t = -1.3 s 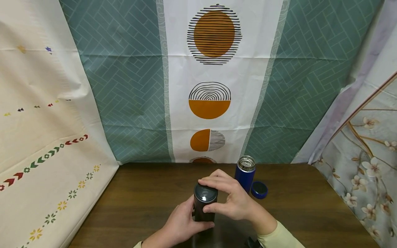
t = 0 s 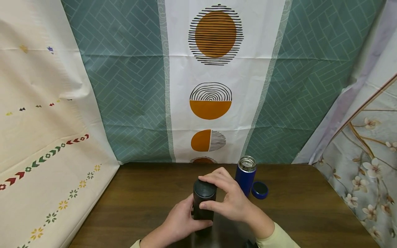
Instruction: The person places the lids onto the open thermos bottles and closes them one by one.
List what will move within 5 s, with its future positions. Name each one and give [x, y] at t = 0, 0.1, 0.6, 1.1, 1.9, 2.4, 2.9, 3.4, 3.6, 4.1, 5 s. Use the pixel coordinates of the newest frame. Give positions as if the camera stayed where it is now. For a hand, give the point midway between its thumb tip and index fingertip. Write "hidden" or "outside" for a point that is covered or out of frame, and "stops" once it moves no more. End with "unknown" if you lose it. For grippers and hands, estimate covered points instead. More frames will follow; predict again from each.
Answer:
black thermos bottle: [203, 212] [204, 214] [206, 218] [206, 220] [206, 218] [205, 217] [204, 215] [200, 210] [198, 206] [193, 196] [187, 184]
black thermos lid: [205, 189] [206, 190] [207, 198] [207, 199] [207, 197] [207, 197] [206, 195] [201, 190] [198, 186] [192, 177] [185, 165]
left hand: [209, 209] [210, 210] [210, 217] [211, 218] [212, 216] [211, 216] [210, 215] [206, 209] [203, 205] [197, 196] [191, 182]
right hand: [198, 192] [198, 194] [201, 202] [201, 204] [202, 202] [201, 202] [200, 199] [195, 192] [193, 189] [187, 180] [180, 166]

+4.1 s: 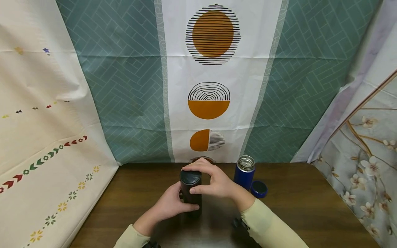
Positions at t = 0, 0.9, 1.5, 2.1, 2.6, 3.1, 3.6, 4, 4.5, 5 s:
black thermos bottle: [192, 196] [186, 184] stops
black thermos lid: [190, 178] [184, 165] [184, 163] stops
left hand: [196, 197] [190, 182] [189, 180] [188, 179] [185, 186] [182, 197] [184, 210] [192, 213] [205, 212] [215, 208]
right hand: [186, 180] [179, 166] [179, 164] [180, 162] [186, 164] [197, 175] [206, 188] [218, 197] [234, 205] [253, 199]

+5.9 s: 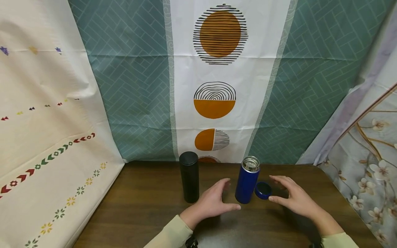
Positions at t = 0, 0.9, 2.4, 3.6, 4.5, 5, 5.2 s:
blue thermos bottle: [247, 180] [247, 180] [248, 179] [239, 184] [227, 198] [223, 206] [221, 207]
blue thermos lid: [263, 190] [263, 190] [265, 190] [262, 192] [254, 190] [249, 192] [246, 191]
left hand: [233, 192] [246, 185] [249, 182] [241, 185] [230, 201] [225, 209] [224, 211]
right hand: [268, 187] [262, 191] [257, 192] [256, 192] [248, 190] [242, 192] [240, 192]

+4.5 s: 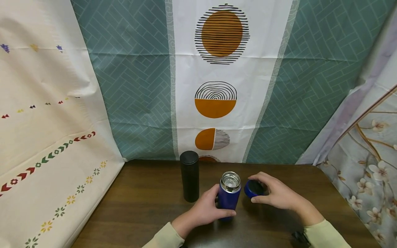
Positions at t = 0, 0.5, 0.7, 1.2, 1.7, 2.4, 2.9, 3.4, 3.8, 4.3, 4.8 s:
blue thermos bottle: [228, 197] [223, 205] [222, 206] [218, 209] stops
blue thermos lid: [255, 189] [249, 191] [246, 190] [244, 188] [242, 182] [235, 184] [231, 186] [227, 188] [223, 189] [221, 190] [219, 192]
left hand: [230, 200] [225, 209] [224, 210] [221, 214] stops
right hand: [248, 190] [242, 192] [240, 191] [237, 189] [236, 183] [229, 185] [225, 188] [220, 191] [217, 192] [214, 193] [212, 196]

